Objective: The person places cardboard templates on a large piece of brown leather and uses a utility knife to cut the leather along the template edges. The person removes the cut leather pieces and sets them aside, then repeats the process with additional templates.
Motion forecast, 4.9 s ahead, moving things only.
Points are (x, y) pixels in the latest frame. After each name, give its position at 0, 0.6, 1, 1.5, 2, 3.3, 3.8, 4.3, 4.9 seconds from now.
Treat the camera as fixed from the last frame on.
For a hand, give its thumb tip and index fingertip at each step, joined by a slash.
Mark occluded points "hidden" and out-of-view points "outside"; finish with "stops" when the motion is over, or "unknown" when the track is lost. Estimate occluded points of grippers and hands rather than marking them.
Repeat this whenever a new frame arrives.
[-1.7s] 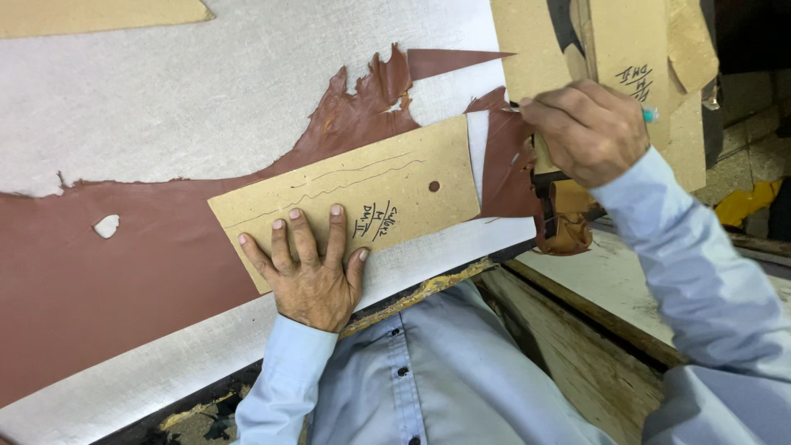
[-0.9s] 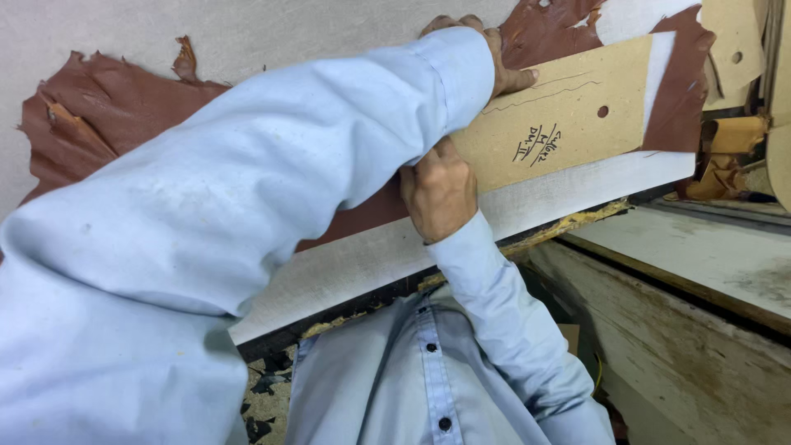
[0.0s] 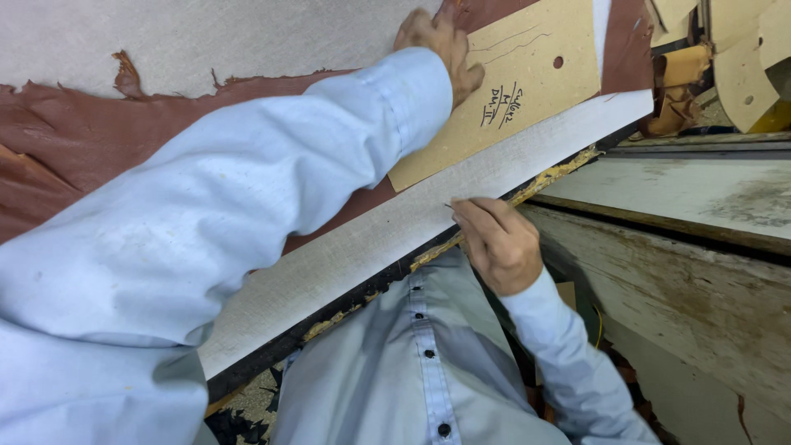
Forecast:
teal utility knife: (476, 216) (453, 179) (663, 86) (644, 138) (596, 104) (606, 79) (569, 93) (559, 116) (540, 173)
short wide cardboard cuff template: (494, 96) (494, 96) (494, 96) (494, 96) (461, 217) (238, 131) (238, 131) (242, 130) (235, 137)
rectangular brown leather piece: hidden hidden hidden hidden (438, 95) (486, 91) (439, 137) (430, 140) (450, 128)
small brown leather offcut: (627, 47) (627, 47) (614, 29) outside stops
left hand: (446, 99)/(475, 65) (406, 133)/(462, 82) (373, 134)/(438, 101) (446, 169)/(434, 66) (444, 284)/(441, 205) (412, 126)/(381, 116) (354, 186)/(332, 184) (245, 227)/(148, 212) (232, 228)/(174, 223)
right hand: (459, 218)/(457, 199) (404, 221)/(394, 202) (576, 118)/(567, 105) (606, 123)/(628, 96) (570, 92)/(588, 71) (580, 66)/(590, 62) (536, 85)/(557, 63) (531, 102)/(554, 73) (450, 170)/(459, 114)

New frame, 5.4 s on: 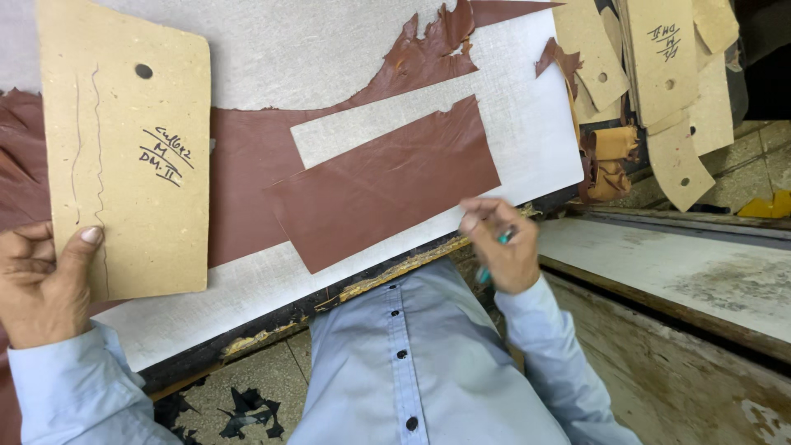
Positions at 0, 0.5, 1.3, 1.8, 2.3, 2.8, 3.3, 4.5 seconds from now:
teal utility knife: (493, 256) (511, 255) (506, 192) (504, 197) (504, 282) (502, 202) hidden (509, 185)
short wide cardboard cuff template: (130, 155) (381, 240) (388, 183) (388, 187) (352, 250) (388, 188) (456, 30) (447, 16)
rectangular brown leather piece: (383, 183) (383, 183) (383, 183) (383, 183) (383, 183) (385, 182) (386, 180) (341, 176)
left hand: (90, 236)/(65, 232) (308, 257)/(303, 240) (304, 208)/(280, 175) (327, 249)/(298, 220) (320, 260)/(291, 226) (321, 254)/(297, 224) (313, 219)/(278, 218) (233, 210)/(227, 191)
right hand: (466, 220)/(466, 205) (490, 228)/(482, 198) (475, 181)/(484, 178) (472, 186)/(481, 181) (415, 322)/(416, 301) (474, 194)/(482, 190) (525, 120)/(538, 103) (468, 174)/(478, 164)

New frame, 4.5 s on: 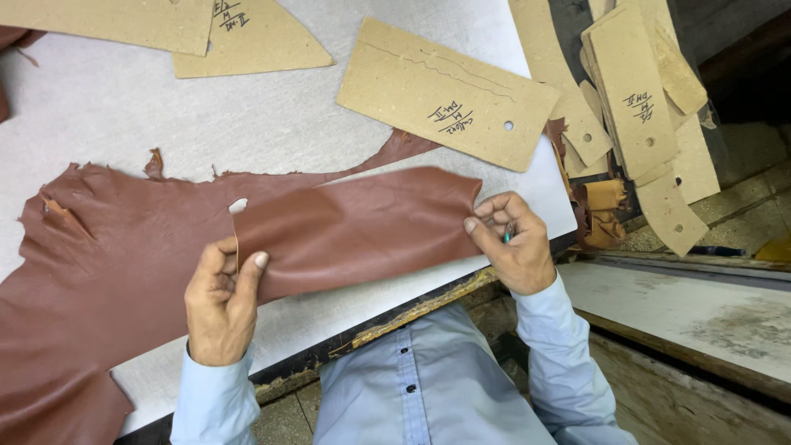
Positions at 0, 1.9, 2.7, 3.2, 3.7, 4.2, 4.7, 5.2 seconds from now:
teal utility knife: (507, 236) (416, 228) (452, 135) (471, 84) (445, 72) stops
large ragged brown leather hide: (130, 272) hidden (215, 230) (235, 210) (207, 221) (203, 222) (252, 203) (228, 216)
right hand: (471, 226)/(480, 217) (400, 211)/(410, 189) (461, 118)/(479, 117) (477, 104)/(486, 80) (316, 210)/(287, 171) (175, 351)/(149, 290) (295, 299)/(280, 235) (351, 193)/(358, 142)

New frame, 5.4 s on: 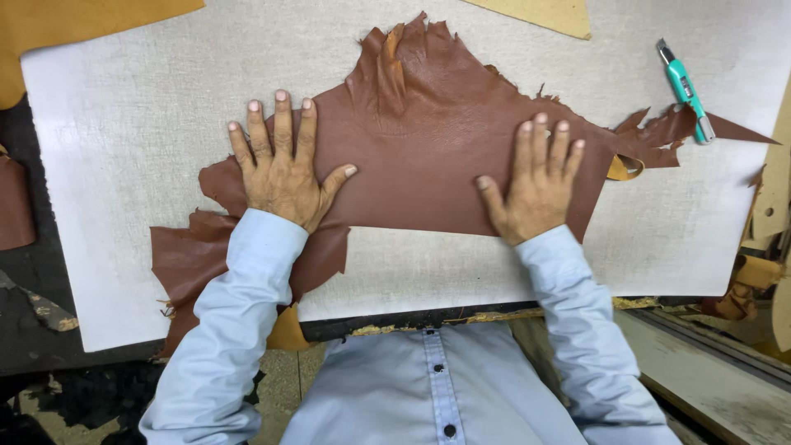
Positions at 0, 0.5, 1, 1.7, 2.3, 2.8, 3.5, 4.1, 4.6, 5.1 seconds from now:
large ragged brown leather hide: (408, 155) (413, 151) (417, 135) (417, 135) (417, 135) (417, 135) (417, 135) (417, 135) (417, 135) (411, 120)
long curved cardboard template: hidden outside outside outside (643, 213) (483, 189) (430, 195) (418, 199) (443, 193) (433, 190)
left hand: (351, 171)/(306, 106) (301, 176)/(261, 149) (408, 203)/(363, 132) (386, 206)/(343, 137) (494, 298)/(473, 250) (350, 194)/(330, 181) (309, 190)/(274, 166) (304, 193)/(265, 171) (308, 198)/(309, 156) (305, 138)/(287, 104)
right hand: (474, 181)/(518, 127) (319, 270)/(309, 214) outside outside (545, 280)/(559, 254) (585, 221)/(590, 210) (534, 230)/(532, 232) (536, 236)/(570, 243) (540, 239)/(553, 222) (540, 236)/(557, 217)

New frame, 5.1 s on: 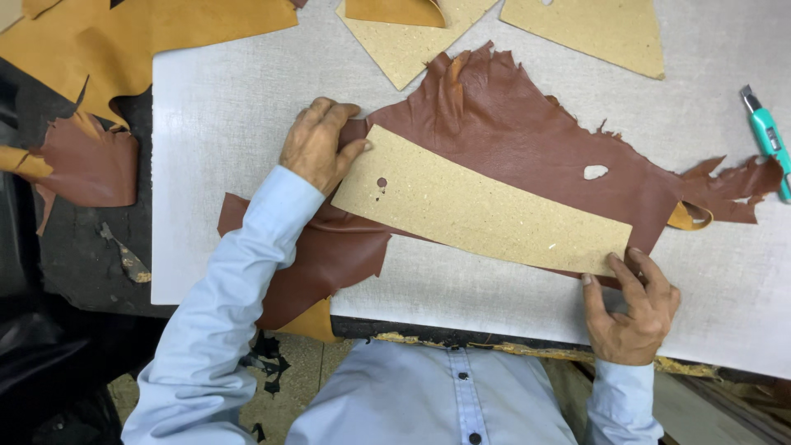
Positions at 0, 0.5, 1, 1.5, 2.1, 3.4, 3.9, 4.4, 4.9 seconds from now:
large ragged brown leather hide: (470, 142) (463, 134) (436, 124) (464, 150) stops
long curved cardboard template: (482, 213) (454, 198) (430, 167) (510, 211) (479, 209) (475, 216) (417, 254) (425, 249) (457, 216)
left hand: (367, 149)/(357, 116) (393, 117)/(391, 93) (395, 102)/(393, 85) (413, 167)/(414, 136) (366, 231)/(373, 140) (352, 224)/(361, 142) (344, 227)/(352, 146) stops
right hand: (589, 277)/(611, 259) (405, 199)/(387, 174) (418, 182)/(405, 151) (403, 201)/(396, 175) (574, 275)/(590, 255) (580, 270)/(623, 264) (406, 393)/(403, 362) (434, 385)/(436, 360) (584, 283)/(612, 263)

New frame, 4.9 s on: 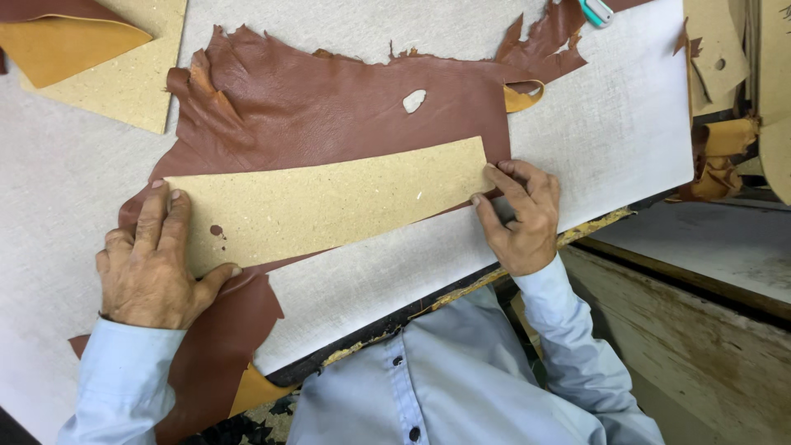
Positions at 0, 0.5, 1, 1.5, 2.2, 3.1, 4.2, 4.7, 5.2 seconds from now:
large ragged brown leather hide: (284, 142) (284, 142) (284, 142) (239, 163) (284, 135) stops
long curved cardboard template: (331, 205) (345, 188) (352, 185) (372, 164) (352, 178) (337, 194) (335, 196) (341, 194) (346, 190)
left hand: (230, 276)/(177, 199) (239, 264)/(189, 225) (218, 260)/(202, 243) (133, 319)/(79, 326) (168, 363)/(161, 384) (229, 267)/(212, 252) (233, 262)/(211, 254) (273, 244)/(199, 227) (248, 257)/(183, 237)
right hand: (482, 199)/(493, 168) (494, 186)/(495, 166) (502, 179)/(502, 163) (511, 171)/(515, 159) (503, 178)/(505, 159) (495, 185)/(500, 169) (495, 187)/(499, 173) (481, 193)/(478, 165) (482, 195)/(486, 167)

